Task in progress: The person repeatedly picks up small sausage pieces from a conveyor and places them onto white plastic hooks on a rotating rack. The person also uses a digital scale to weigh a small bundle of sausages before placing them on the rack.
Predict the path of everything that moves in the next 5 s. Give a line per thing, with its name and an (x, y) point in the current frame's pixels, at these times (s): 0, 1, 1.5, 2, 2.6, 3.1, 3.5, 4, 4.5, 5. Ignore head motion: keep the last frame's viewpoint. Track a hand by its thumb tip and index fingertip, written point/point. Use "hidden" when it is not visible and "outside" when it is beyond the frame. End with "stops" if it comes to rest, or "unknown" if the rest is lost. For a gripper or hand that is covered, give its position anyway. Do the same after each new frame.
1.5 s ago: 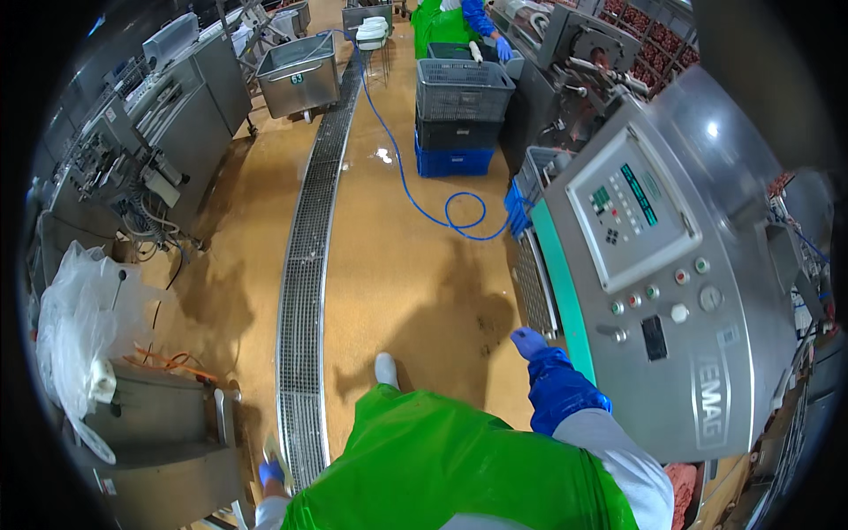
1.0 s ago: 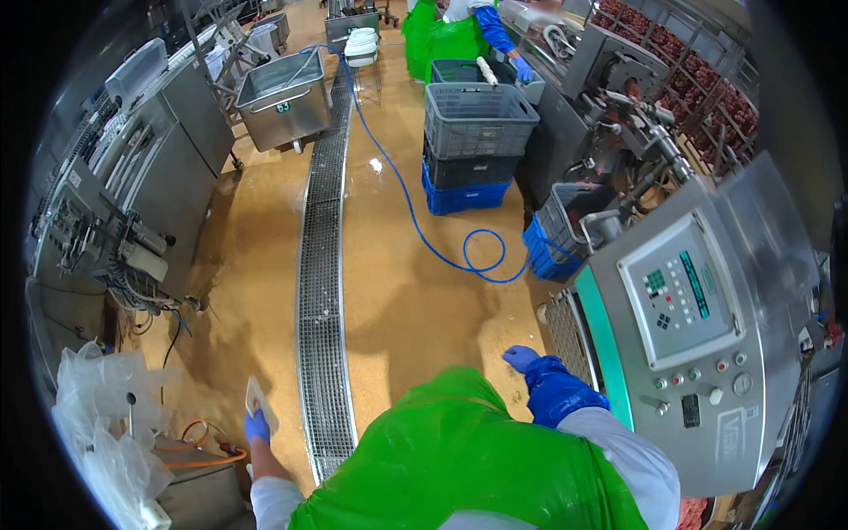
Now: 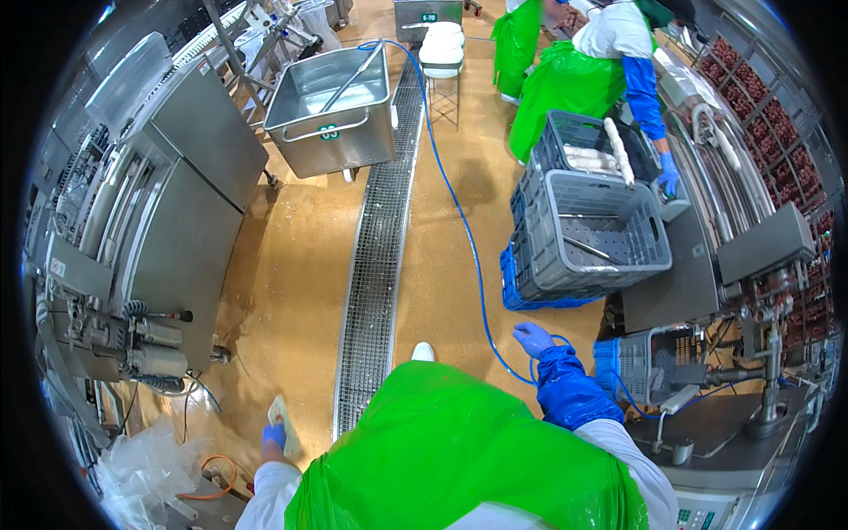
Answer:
white plastic scraper: (282, 425) (332, 195) (411, 60) (440, 35) (440, 71) (434, 75) hidden hidden hidden hidden
left hand: (281, 417)/(278, 424) (330, 187)/(322, 196) (407, 61)/(404, 64) (439, 35)/(435, 38) (439, 70)/(434, 75) (428, 72)/(424, 76) (437, 44)/(438, 47) outside/(452, 2) outside (535, 2)/(539, 4)
right hand: (514, 333)/(518, 328) (508, 104)/(508, 105) (512, 81)/(512, 84) (512, 58)/(511, 62) (506, 40)/(506, 44) (489, 27)/(490, 31) (464, 17)/(464, 21) (465, 8)/(465, 13) (530, 12)/(531, 17) (584, 19)/(587, 20)

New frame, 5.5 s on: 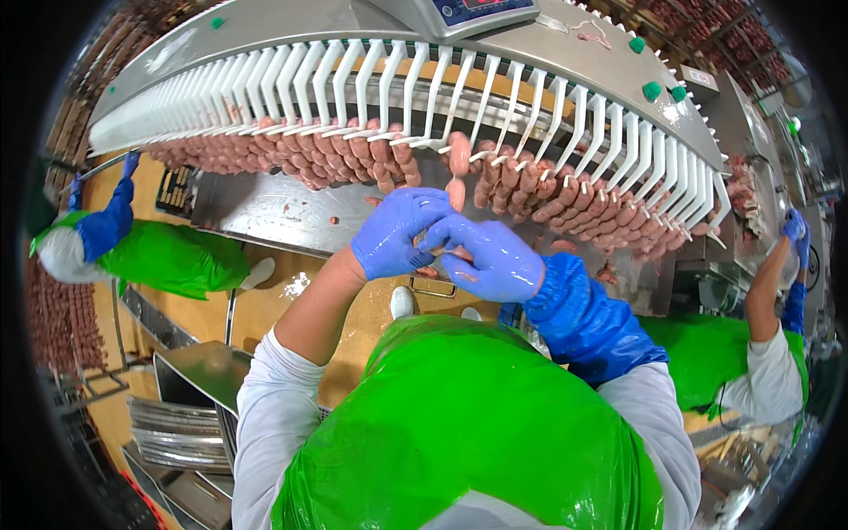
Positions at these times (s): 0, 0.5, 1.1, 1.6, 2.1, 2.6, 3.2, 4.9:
string of pink sausage links: (457, 185) (464, 250) (467, 215) (446, 201) (444, 211) (445, 199) (464, 173) (669, 230)
left hand: (439, 250)/(461, 222) (436, 254)/(436, 265) (465, 232)/(465, 250) (448, 218)/(473, 205) (443, 228)/(459, 239) (442, 203)/(450, 224) (469, 192)/(452, 185) (712, 254)/(691, 261)
right hand: (450, 264)/(431, 245) (491, 246)/(495, 244) (508, 249)/(513, 217) (486, 237)/(486, 234) (480, 205)/(477, 197) (491, 215)/(489, 197) (465, 190)/(464, 185) (727, 276)/(723, 263)

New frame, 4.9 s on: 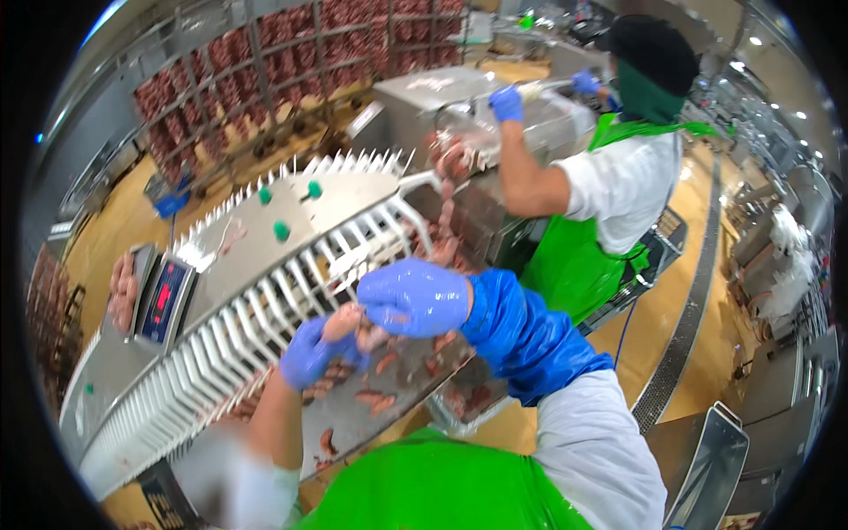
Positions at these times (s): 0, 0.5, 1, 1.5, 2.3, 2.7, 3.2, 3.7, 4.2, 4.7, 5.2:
string of pink sausage links: (344, 322) (330, 399) (375, 367) (405, 369) (389, 374) (384, 379) (350, 388) (325, 359) (338, 360) (381, 358) (383, 380)
string of pink sausage links: hidden (391, 310) (391, 310) (391, 310) (391, 310) (391, 310) (391, 310) (391, 310) (363, 328) (362, 362) (362, 362)
left hand: (353, 320)/(362, 337) (320, 412)/(338, 396) (421, 392)/(406, 380) (360, 387)/(355, 381) (381, 390)/(383, 390) (377, 384)/(384, 381) (341, 397)/(340, 387) (347, 375)/(328, 351) (360, 396)/(355, 379) (385, 365)/(363, 346) (410, 402)/(403, 385)
right hand: (378, 322)/(369, 312) (435, 358)/(437, 348) (421, 402)/(422, 399) (542, 319)/(545, 323) (395, 370)/(382, 359) (395, 363)/(380, 354) (365, 391)/(350, 389) (350, 354)/(344, 342) (356, 357)/(365, 351) (392, 381)/(392, 370) (400, 391)/(389, 384)

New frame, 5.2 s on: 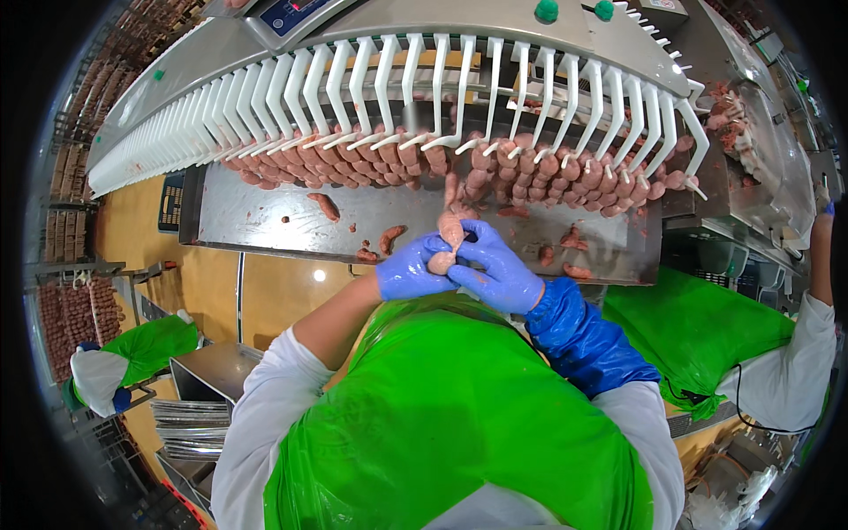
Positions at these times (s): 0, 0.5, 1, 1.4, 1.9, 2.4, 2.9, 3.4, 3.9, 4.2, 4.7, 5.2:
string of pink sausage links: (449, 236) (386, 333) (419, 149) (408, 162) (408, 162) (408, 162) (408, 162) (408, 162) hidden hidden hidden hidden
string of pink sausage links: (484, 179) (484, 179) (484, 179) (484, 179) (461, 223) (521, 261) (532, 246) (498, 260) (461, 228) (415, 213) (453, 158) (570, 182)
left hand: (455, 285)/(464, 260) (351, 357)/(347, 335) (427, 185)/(430, 184) (413, 238)/(411, 221) (457, 261)/(463, 242) (464, 258)/(466, 249) (520, 245)/(517, 243) (483, 262)/(482, 258) (440, 229)/(456, 230) (401, 229)/(402, 206) (461, 173)/(453, 155) (434, 208)/(426, 178)
right hand: (456, 268)/(451, 249) (437, 322)/(436, 321) (437, 133)/(445, 133) (514, 234)/(510, 227) (500, 228)/(501, 224) (641, 271)/(646, 276) (557, 263)/(553, 242) (517, 240)/(508, 210) (500, 258)/(486, 229) (438, 221)/(422, 188) (492, 180)/(487, 154) (691, 210)/(720, 214)

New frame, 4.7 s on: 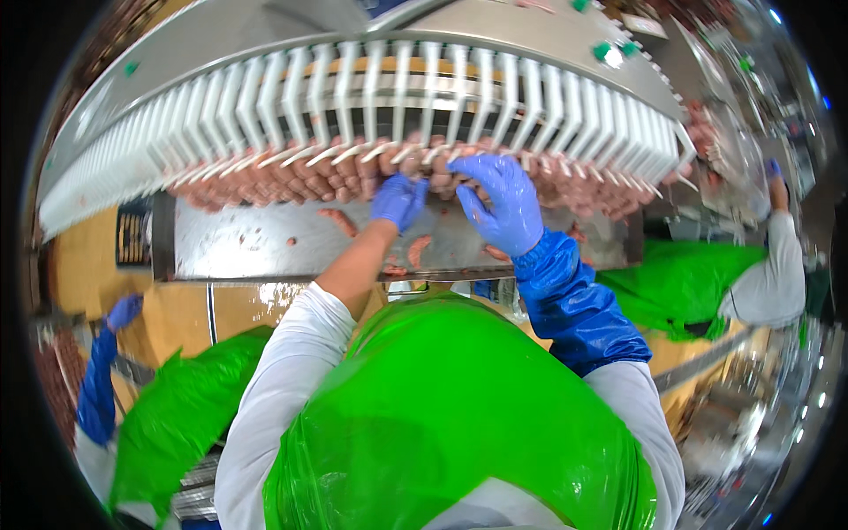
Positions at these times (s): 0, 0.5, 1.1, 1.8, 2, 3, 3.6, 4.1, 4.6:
string of pink sausage links: (417, 166) (530, 179) (635, 219) (567, 222) (569, 218) (599, 259) (593, 242) (607, 225) (570, 218)
left hand: (425, 180)/(415, 162) (398, 217)/(387, 187) (533, 261)/(527, 236) (596, 263)/(588, 271) (590, 250)/(585, 259) (612, 268)/(606, 278) (592, 259)/(589, 270) (613, 243)/(601, 229) (587, 248)/(569, 236)
right hand: (468, 186)/(462, 161) (648, 195)/(676, 196) (649, 205)/(640, 208) (588, 264)/(586, 263) (574, 223)/(573, 222) (600, 260)/(600, 255) (603, 212)/(596, 206) (610, 239)/(602, 243) (575, 224)/(569, 217)

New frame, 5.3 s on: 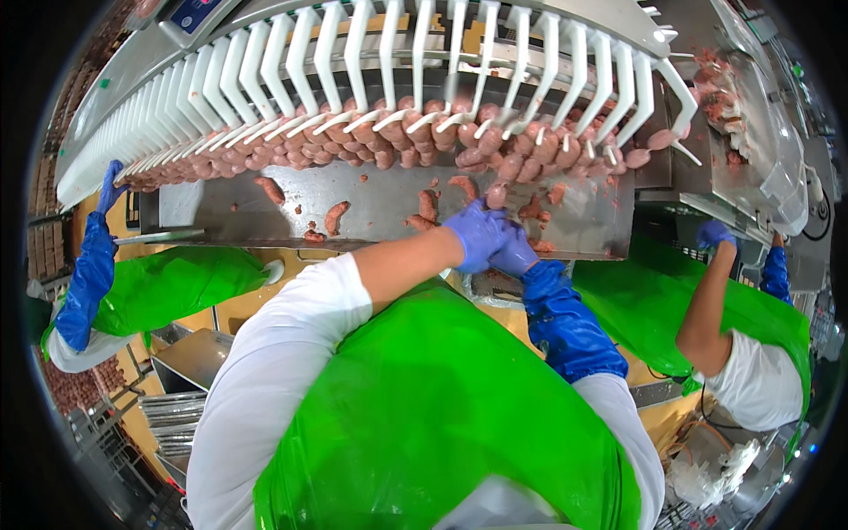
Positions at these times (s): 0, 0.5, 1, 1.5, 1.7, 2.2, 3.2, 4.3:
string of pink sausage links: (498, 193) (510, 197) (477, 193) (450, 220) (505, 159) (378, 251) (443, 141) (443, 141)
string of pink sausage links: hidden hidden hidden hidden hidden (542, 188) (476, 232) (512, 192)
left hand: (493, 257)/(511, 238) (523, 247)/(522, 241) (451, 239)/(456, 236) (402, 243)/(414, 241) (480, 158)/(503, 186) (336, 249)/(356, 256) (482, 190)/(498, 212) (490, 234)/(489, 218)
right hand: (486, 247)/(490, 223) (524, 242)/(528, 238) (549, 206)/(552, 204) (470, 196)/(452, 206) (484, 223)/(473, 231) (459, 276)/(450, 283) (468, 281)/(464, 283) (509, 226)/(502, 207)

